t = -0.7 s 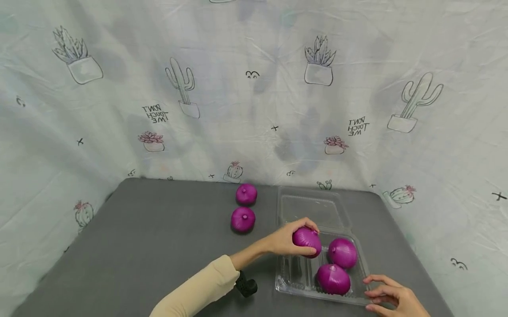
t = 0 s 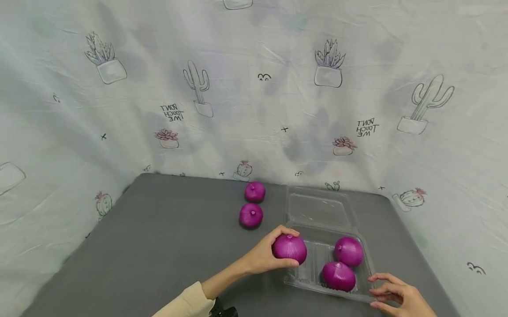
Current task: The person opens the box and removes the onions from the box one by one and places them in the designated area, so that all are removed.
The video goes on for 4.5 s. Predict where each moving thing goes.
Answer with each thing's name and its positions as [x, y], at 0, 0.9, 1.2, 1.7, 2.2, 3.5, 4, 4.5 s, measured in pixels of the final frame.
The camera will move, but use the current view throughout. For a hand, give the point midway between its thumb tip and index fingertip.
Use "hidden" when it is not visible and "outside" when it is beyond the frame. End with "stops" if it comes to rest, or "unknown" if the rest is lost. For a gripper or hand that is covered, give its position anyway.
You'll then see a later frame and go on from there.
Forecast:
purple onion: [290, 250] [246, 283] [243, 271] [237, 230] [233, 190] [235, 186] [234, 187] [231, 187]
left hand: [296, 254] [246, 296] [244, 282] [239, 239] [237, 194] [236, 190] [233, 189] [229, 189]

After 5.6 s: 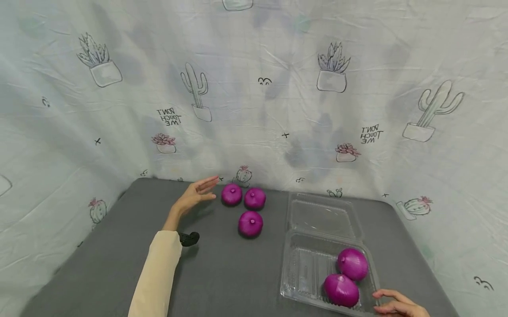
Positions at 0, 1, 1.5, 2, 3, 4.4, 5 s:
purple onion: [341, 291] [341, 291] [341, 291] [341, 291] [343, 290] [324, 261] [316, 260]
left hand: [213, 188] [268, 228] [307, 251] [334, 269] [348, 274] [331, 264] [321, 259]

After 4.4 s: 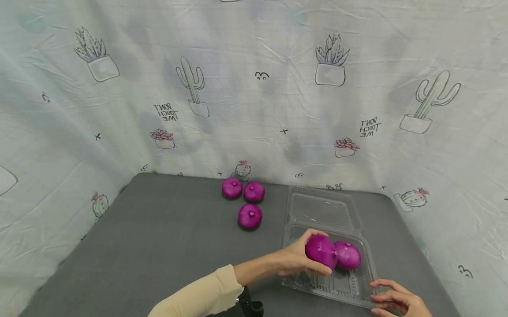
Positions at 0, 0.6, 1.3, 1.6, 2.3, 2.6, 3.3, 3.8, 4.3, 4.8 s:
purple onion: [321, 253] [313, 252] [282, 265] [259, 257] [229, 239] [224, 229] [222, 215] [222, 212] stops
left hand: [327, 255] [318, 251] [289, 273] [264, 266] [229, 249] [225, 236] [225, 217] [224, 213] stops

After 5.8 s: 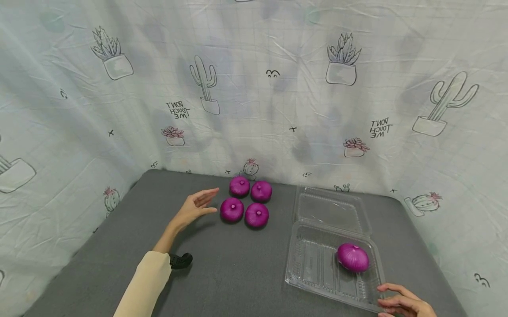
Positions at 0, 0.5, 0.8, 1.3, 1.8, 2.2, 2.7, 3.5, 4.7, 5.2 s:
purple onion: [353, 258] [353, 258] [353, 258] [353, 258] [353, 258] [353, 258] [353, 258] [349, 269] [340, 247] [325, 250]
left hand: [213, 201] [220, 203] [233, 208] [256, 216] [298, 223] [330, 243] [365, 249] [360, 267] [353, 254] [336, 261]

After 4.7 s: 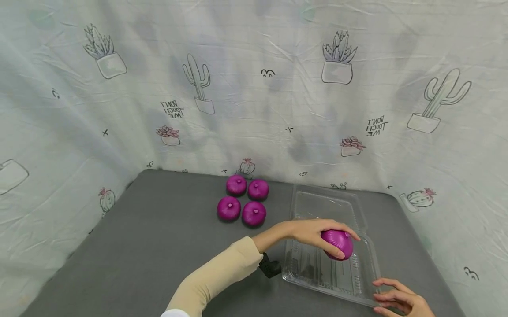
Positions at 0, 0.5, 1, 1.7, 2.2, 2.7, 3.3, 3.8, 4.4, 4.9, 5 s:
purple onion: [337, 244] [322, 247] [311, 242] [317, 247] [316, 244] [313, 231] [312, 231] [312, 233] [304, 259] [269, 242] [258, 237]
left hand: [350, 251] [333, 258] [318, 253] [327, 243] [324, 245] [318, 227] [317, 227] [316, 229] [308, 270] [271, 252] [258, 248]

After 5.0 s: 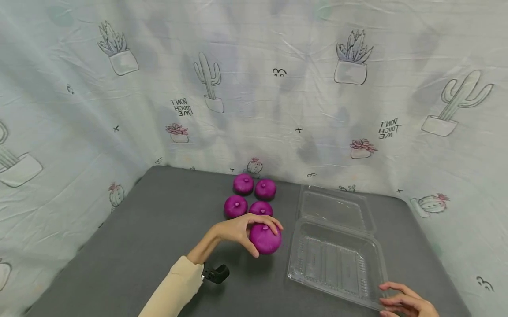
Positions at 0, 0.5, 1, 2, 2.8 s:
purple onion: [265, 237] [221, 211] [205, 211] [205, 204] hidden
left hand: [266, 248] [221, 217] [204, 216] [208, 205] unknown

